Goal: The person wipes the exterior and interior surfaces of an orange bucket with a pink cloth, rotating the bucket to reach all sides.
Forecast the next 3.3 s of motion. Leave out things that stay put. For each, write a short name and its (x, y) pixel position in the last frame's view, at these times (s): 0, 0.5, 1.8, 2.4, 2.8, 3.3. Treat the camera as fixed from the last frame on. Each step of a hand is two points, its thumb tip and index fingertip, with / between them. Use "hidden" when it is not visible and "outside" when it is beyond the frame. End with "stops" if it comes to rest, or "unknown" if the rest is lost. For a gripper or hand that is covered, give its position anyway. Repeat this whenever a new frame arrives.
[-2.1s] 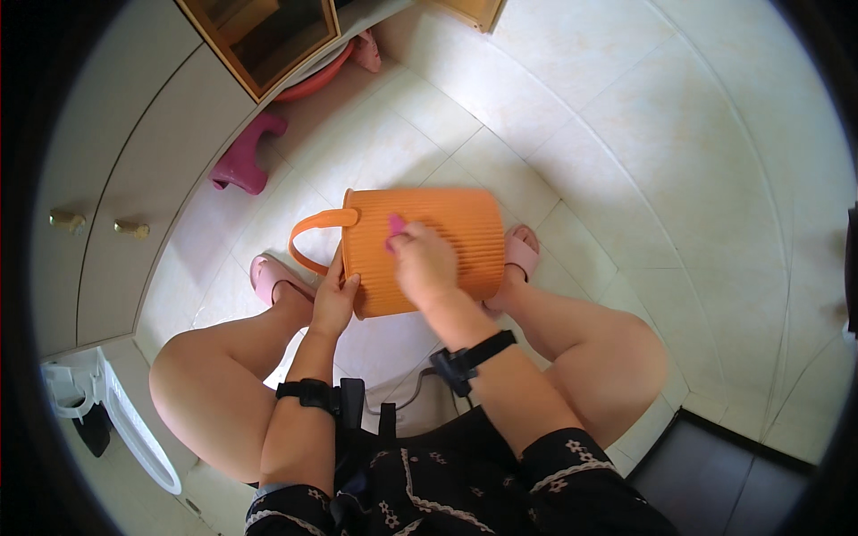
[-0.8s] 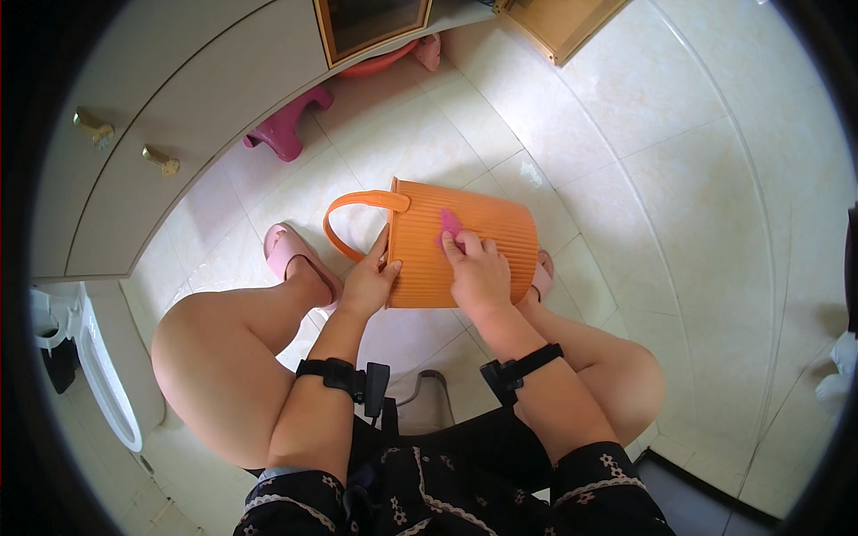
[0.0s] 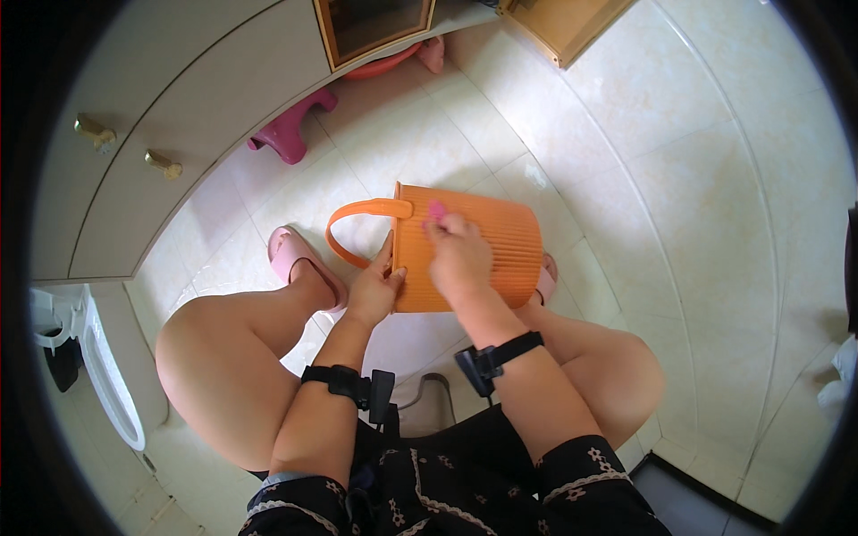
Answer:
orange ribbed bucket: (466, 249) (471, 249) (475, 256) (469, 261) (475, 269) (468, 283)
pink cloth: (437, 213) (420, 216) (493, 231) (445, 215) (489, 227) (481, 249)
left hand: (403, 269)/(391, 230) (408, 273)/(396, 232) (412, 272)/(401, 233) (402, 281)/(396, 243) (406, 287)/(396, 254) (401, 249)/(389, 253)
right hand: (438, 241)/(431, 223) (425, 248)/(411, 226) (494, 254)/(486, 235) (451, 233)/(447, 217) (484, 249)/(481, 233) (486, 269)/(480, 254)

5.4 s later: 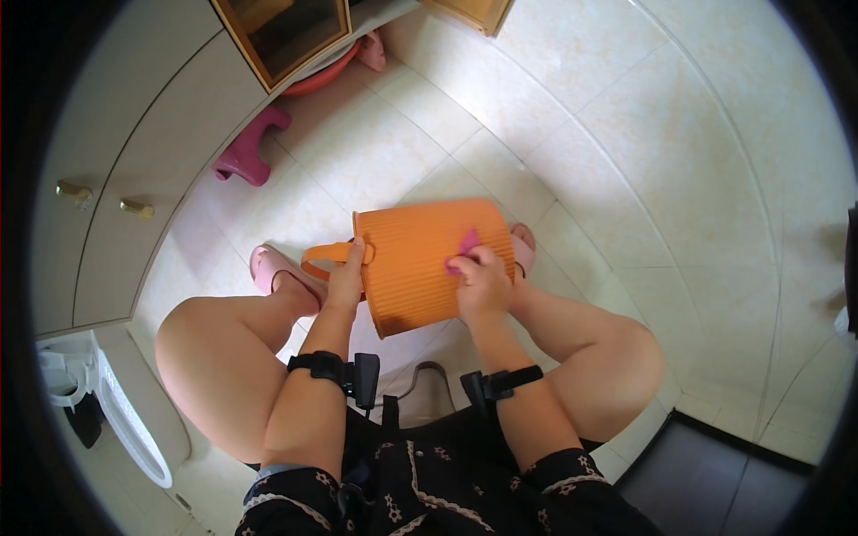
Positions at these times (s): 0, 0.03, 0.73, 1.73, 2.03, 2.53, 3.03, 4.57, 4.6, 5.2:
pink cloth: (465, 248) (478, 246) (464, 252) (442, 255) (425, 261) (475, 265) (427, 274) (493, 259) (492, 259) (500, 268)
right hand: (463, 271)/(455, 263) (468, 270)/(460, 261) (461, 280)/(449, 265) (436, 286)/(426, 273) (429, 292)/(415, 278) (469, 292)/(460, 279) (430, 303)/(417, 291) (475, 288)/(472, 275) (479, 287)/(478, 273) (492, 292)/(489, 279)

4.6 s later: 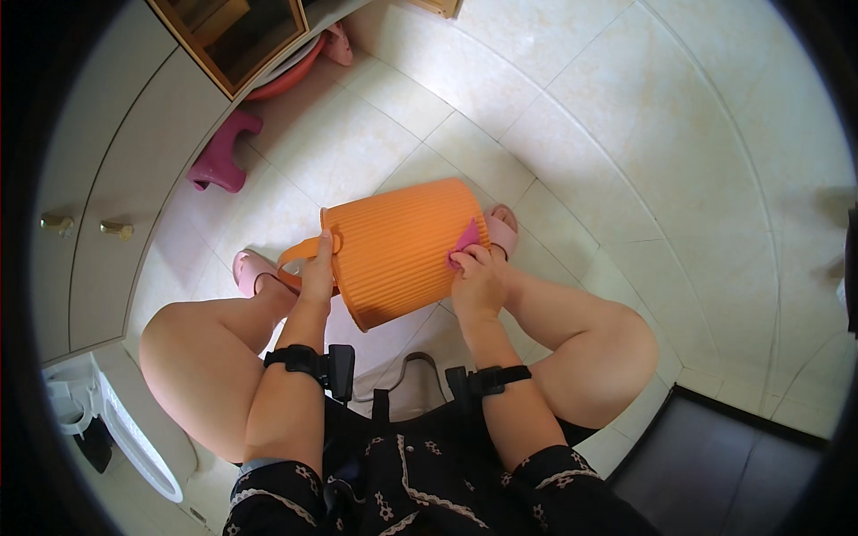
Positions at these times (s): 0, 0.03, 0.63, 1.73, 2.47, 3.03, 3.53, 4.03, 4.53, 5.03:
orange ribbed bucket: (406, 251) (407, 251) (405, 250) (403, 251) (406, 250) (408, 249) (404, 249) (399, 252) (398, 251) (383, 243)
pink cloth: (465, 241) (463, 241) (474, 250) (450, 256) (373, 284) (449, 243) (475, 235) (462, 211) (464, 209) (393, 223)
left hand: (324, 230)/(337, 242) (325, 229)/(338, 242) (324, 232)/(337, 244) (324, 230)/(338, 245) (323, 231)/(337, 243) (329, 232)/(336, 244) (328, 234)/(338, 242) (324, 243)/(335, 254) (321, 243)/(333, 253) (297, 234)/(309, 229)
right hand: (449, 272)/(445, 259) (454, 271)/(451, 256) (467, 275)/(463, 262) (441, 283)/(436, 272) (379, 316)/(369, 304) (447, 253)/(456, 233) (478, 239)/(479, 227) (461, 227)/(454, 218) (465, 225)/(456, 223) (388, 257)/(379, 238)

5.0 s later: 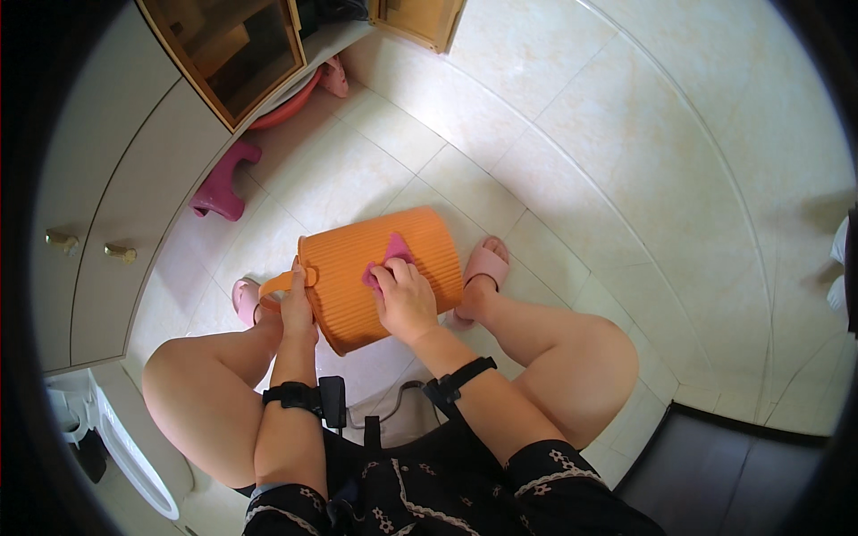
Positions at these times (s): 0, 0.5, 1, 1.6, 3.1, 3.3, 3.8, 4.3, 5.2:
orange ribbed bucket: (379, 276) (381, 255) (384, 256) (380, 256) (386, 251) stops
pink cloth: (389, 259) (442, 245) (384, 254) (429, 245) (421, 243) (367, 266) (396, 251) (398, 248) (380, 253)
left hand: (295, 266)/(307, 260) (319, 278)/(312, 264) (317, 282)/(311, 266) (315, 283)/(310, 268) (324, 284)/(319, 267) stops
right hand: (383, 292)/(375, 273) (444, 246)/(448, 228) (384, 269)/(378, 255) (431, 262)/(427, 252) (428, 257)/(423, 248) (378, 284)/(369, 275) (406, 266)/(398, 255) (402, 260)/(399, 257) (390, 275)/(380, 263)

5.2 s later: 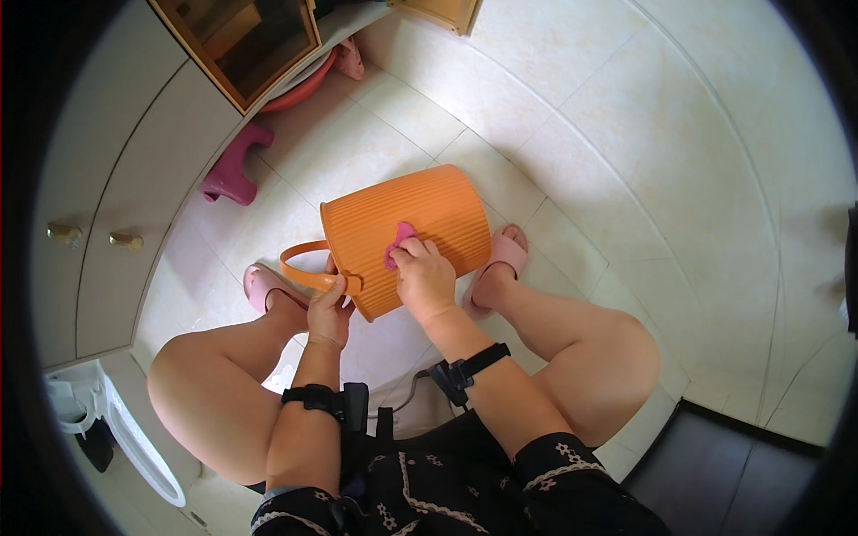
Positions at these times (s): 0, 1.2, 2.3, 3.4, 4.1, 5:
pink cloth: (398, 243) (369, 256) (416, 247) (385, 268) (384, 242) (450, 216)
right hand: (408, 265)/(398, 253) (374, 288)/(366, 277) (410, 278)/(405, 262) (390, 278)/(388, 271) (393, 277)/(385, 245) (454, 241)/(452, 220)

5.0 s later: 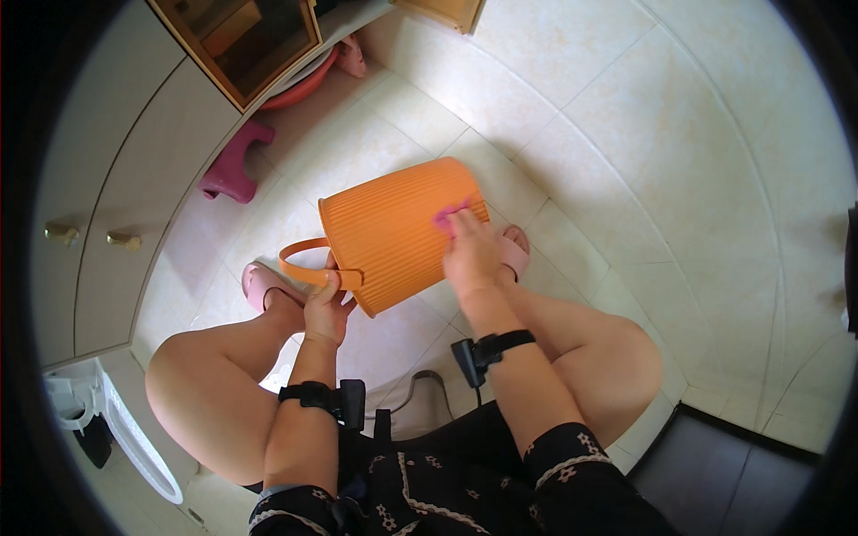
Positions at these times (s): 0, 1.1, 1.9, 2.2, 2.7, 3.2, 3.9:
pink cloth: (449, 216) (469, 211) (391, 253) (374, 261) (400, 239) (415, 232) (366, 246)
left hand: (331, 270)/(335, 254) (331, 270)/(336, 254) (340, 270)/(343, 256) (349, 270)/(352, 256) (347, 267)/(351, 255) (344, 271)/(349, 258) (352, 280)/(354, 267)
right hand: (452, 241)/(450, 219) (474, 220)/(470, 205) (397, 266)/(388, 247) (393, 273)/(379, 256) (412, 253)/(400, 237) (422, 244)/(414, 234) (372, 258)/(371, 250)

